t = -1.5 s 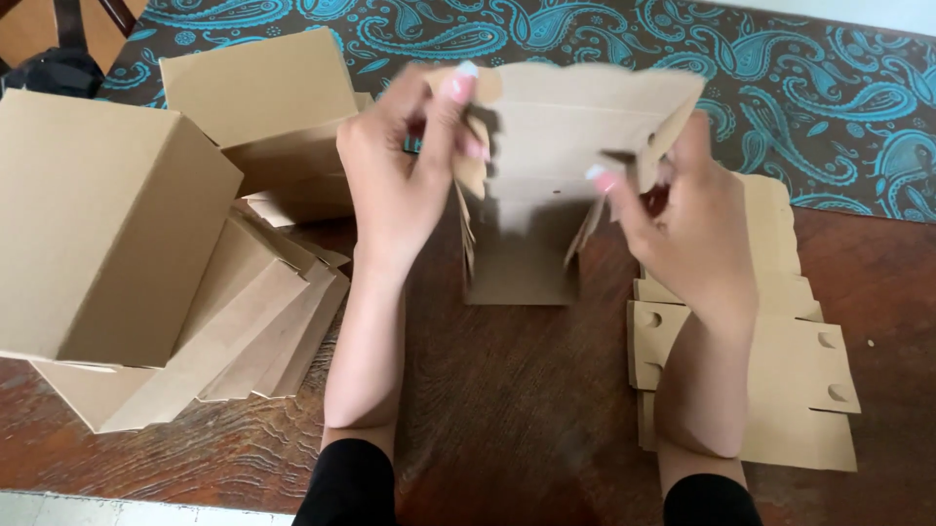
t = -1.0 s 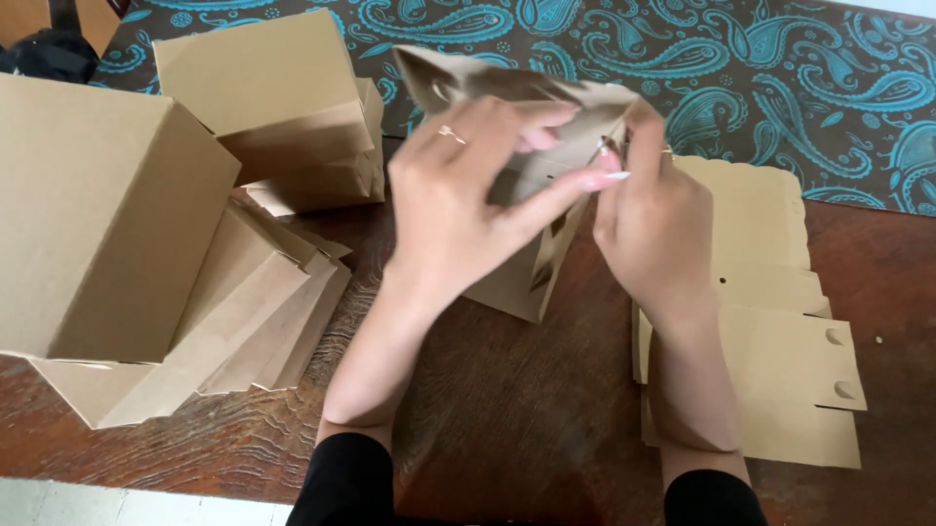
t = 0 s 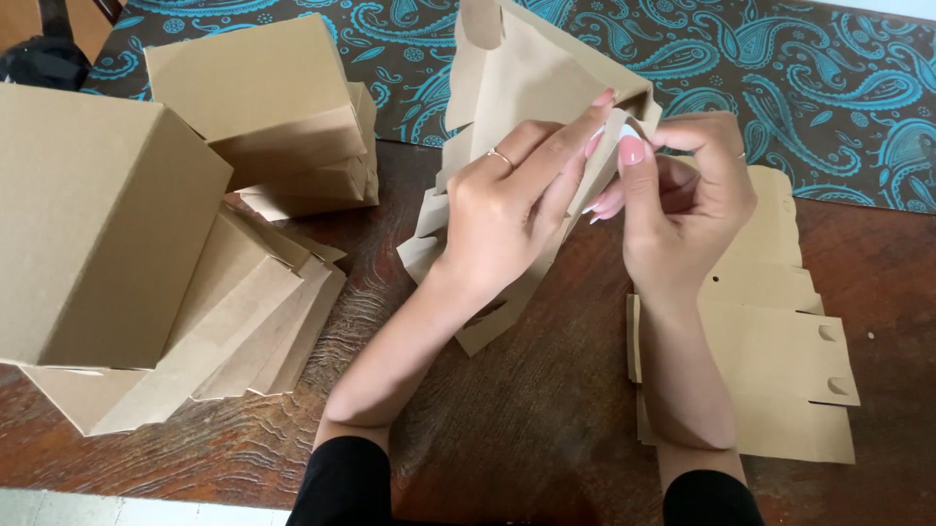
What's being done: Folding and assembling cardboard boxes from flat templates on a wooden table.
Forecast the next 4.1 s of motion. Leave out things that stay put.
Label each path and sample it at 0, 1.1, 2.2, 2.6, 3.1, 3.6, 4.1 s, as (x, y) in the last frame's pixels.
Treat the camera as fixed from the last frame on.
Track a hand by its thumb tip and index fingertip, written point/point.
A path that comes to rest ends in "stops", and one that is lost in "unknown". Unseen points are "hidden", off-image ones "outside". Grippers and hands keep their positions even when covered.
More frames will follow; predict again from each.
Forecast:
brown cardboard box with scalloped lid: (519, 161) (592, 171) (592, 210) (591, 210) (580, 188) (573, 184) (554, 166)
left hand: (573, 142)/(597, 109) (542, 104)/(524, 54) (581, 148)/(584, 149) (579, 153)/(578, 162) (587, 166)/(578, 170) (604, 164)/(560, 99) (484, 86)/(467, 42)
right hand: (634, 137)/(642, 151) (721, 116)/(724, 63) (659, 138)/(648, 138) (632, 148)/(632, 125) (612, 165)/(621, 139) (620, 177)/(605, 138) (710, 127)/(733, 86)

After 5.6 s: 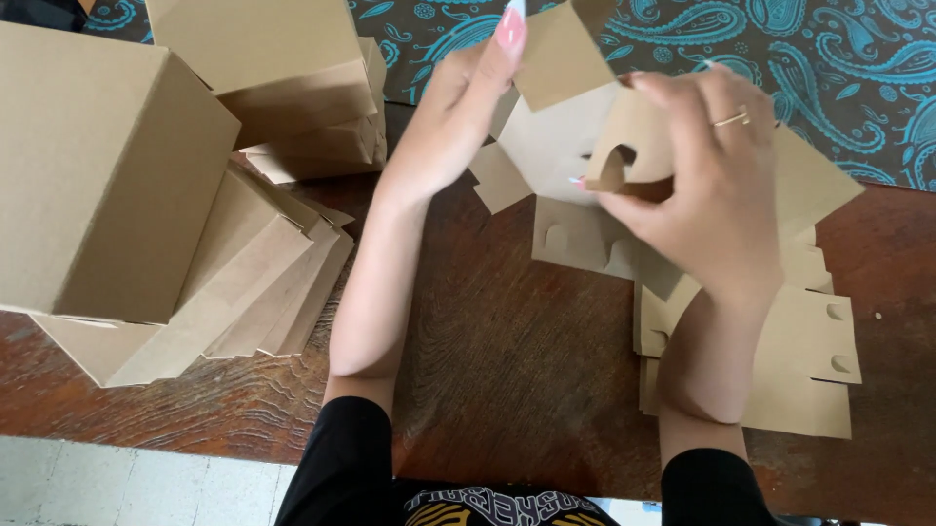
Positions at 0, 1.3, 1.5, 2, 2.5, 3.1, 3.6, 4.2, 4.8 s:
brown cardboard box with scalloped lid: (592, 146) (536, 126) (543, 135) (546, 128) (550, 122) (551, 125) (553, 125) (548, 126) (543, 127)
left hand: (523, 31)/(530, 92) (596, 89)/(596, 19) (609, 113)/(614, 31) (597, 127)/(628, 38) (598, 136)/(628, 45) (600, 142)/(634, 54) (599, 128)/(647, 52) (593, 130)/(641, 47) (596, 136)/(637, 53)
right hand: (601, 161)/(640, 88) (674, 73)/(687, 107) (678, 67)/(685, 102) (663, 73)/(675, 104) (663, 81)/(671, 118) (680, 84)/(682, 121) (687, 80)/(691, 117) (667, 86)/(672, 122) (667, 83)/(671, 118)

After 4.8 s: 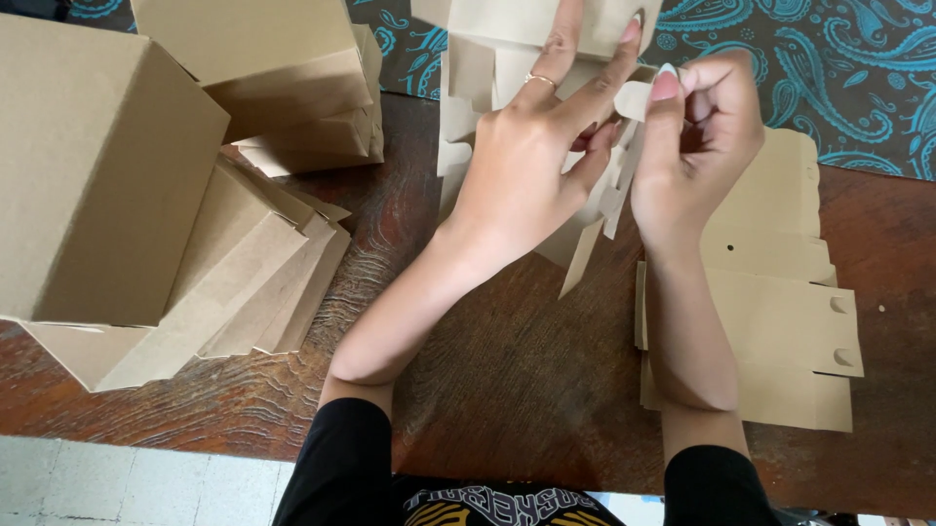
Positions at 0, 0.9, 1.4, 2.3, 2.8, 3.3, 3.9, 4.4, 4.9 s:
brown cardboard box with scalloped lid: (541, 117) (548, 119) (528, 108) (627, 105) (609, 103) (604, 96) (620, 85) (634, 102) (630, 102)
left hand: (596, 127)/(641, 39) (592, 126)/(635, 41) (592, 119)/(625, 31) (542, 21)/(536, 7) (534, 20)/outside (606, 72)/(582, 2) (605, 55)/(557, 44) (600, 49)/(570, 89) (599, 60)/(569, 97)
right hand: (672, 71)/(676, 108) (654, 74)/(662, 118) (638, 80)/(629, 83) (745, 22)/outside (738, 19)/(746, 4) (635, 76)/(609, 80) (666, 57)/(633, 49) (636, 102)/(600, 120) (629, 102)/(607, 113)

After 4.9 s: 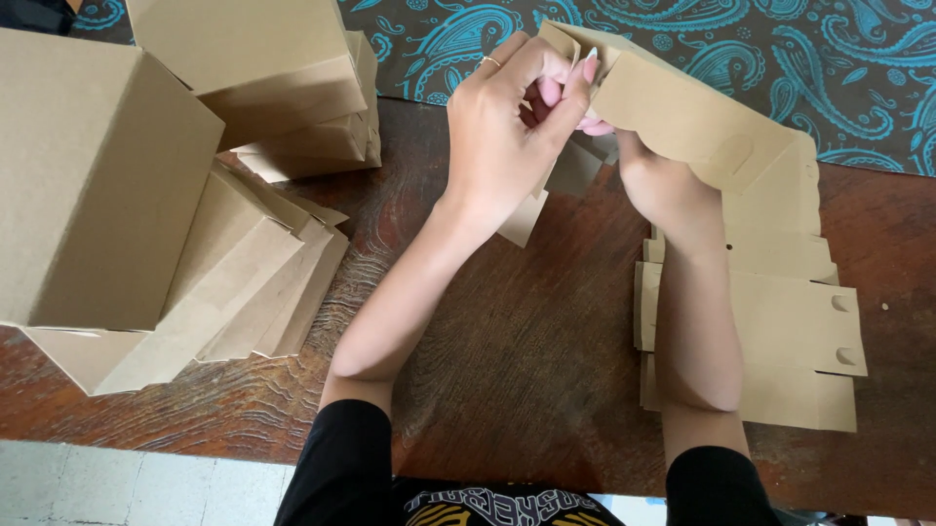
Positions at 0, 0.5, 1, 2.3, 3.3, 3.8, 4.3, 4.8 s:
brown cardboard box with scalloped lid: (622, 105) (627, 93) (634, 89) (622, 115) (640, 132) (600, 73) (557, 50) (540, 50)
left hand: (588, 64)/(559, 102) (588, 71)/(563, 104) (592, 72)/(572, 99) (623, 124)/(596, 51) (599, 138)/(603, 13) (489, 15)/outside outside outside/(455, 4)
right hand: (621, 105)/(600, 115) (614, 96)/(599, 94) (619, 97)/(622, 86) (702, 75)/(696, 124) (732, 29)/(738, 88) (806, 32)/outside (641, 104)/(667, 8) (593, 117)/(629, 17)

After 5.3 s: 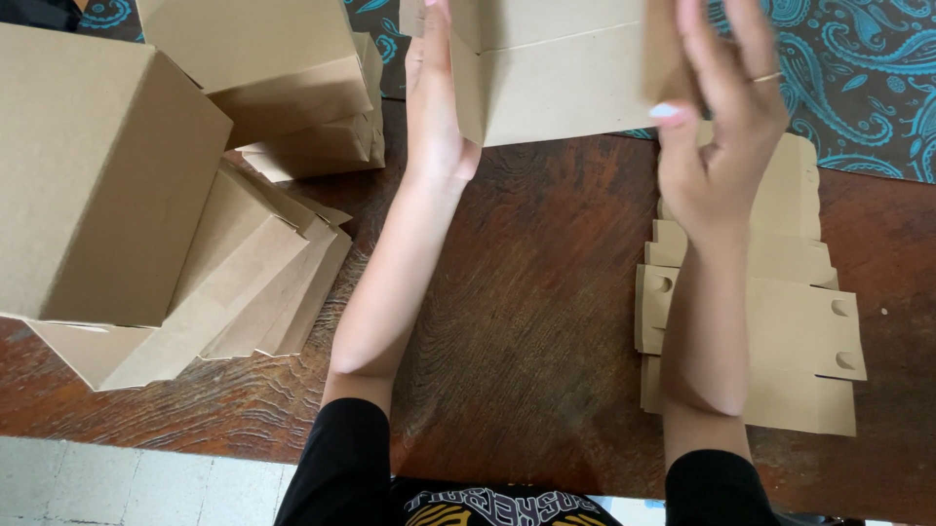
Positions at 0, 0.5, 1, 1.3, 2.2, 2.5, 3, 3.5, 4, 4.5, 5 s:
brown cardboard box with scalloped lid: (556, 51) (667, 51) (671, 55) (682, 67) (706, 47) (636, 32) (618, 36) (578, 43) (537, 72) (523, 79) (531, 79)
left hand: (436, 5)/(445, 20) (513, 26)/outside (591, 92)/outside (668, 215)/(621, 13) (617, 96)/outside (560, 47)/outside (632, 95)/(611, 29) (604, 59)/(590, 38) (619, 60)/(584, 37) (496, 115)/(471, 83) (603, 81)/outside
right hand: (677, 102)/(683, 4) (841, 64)/(820, 74) (822, 46)/(830, 4) (818, 38)/outside (856, 70)/(876, 15) (786, 43)/outside (667, 82)/(734, 62) (669, 85)/(677, 95) (665, 77)/(685, 109) (669, 103)/(657, 113) (625, 98)/(677, 55)

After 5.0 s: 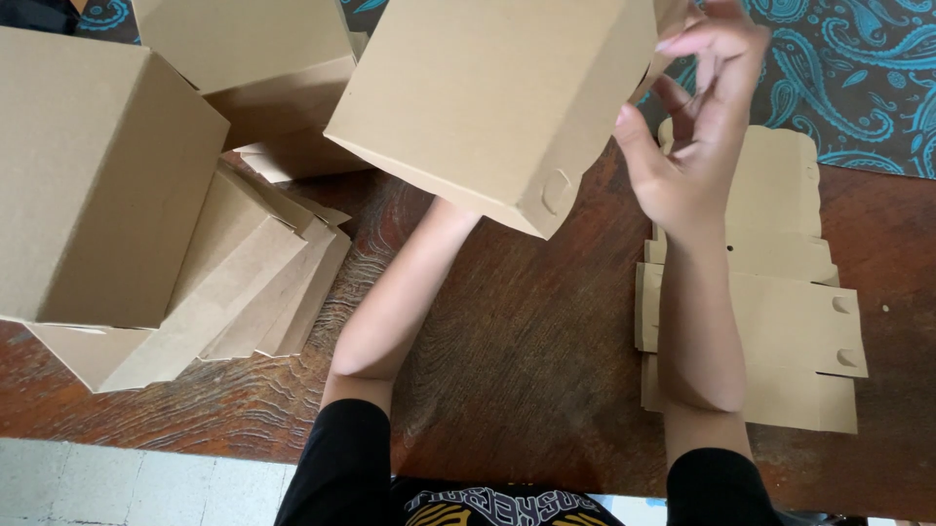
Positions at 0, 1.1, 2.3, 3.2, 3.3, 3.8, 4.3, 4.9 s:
brown cardboard box with scalloped lid: (526, 80) (616, 59) (595, 49) (604, 78) (589, 100) (587, 105) (590, 103) (597, 102)
left hand: (600, 82)/outside (587, 106)/outside (620, 108)/(596, 23) (544, 112)/(539, 73) (526, 109)/(516, 114) (527, 117)/(506, 145) (517, 107)/(513, 131) (530, 105)/(526, 120)
right hand: (621, 99)/(673, 56) (711, 54)/(627, 116) (595, 118)/(590, 120) (547, 115)/(551, 112) (529, 127)/(532, 122) (545, 130)/(548, 147) (547, 125)/(555, 143) (557, 122)/(565, 139)

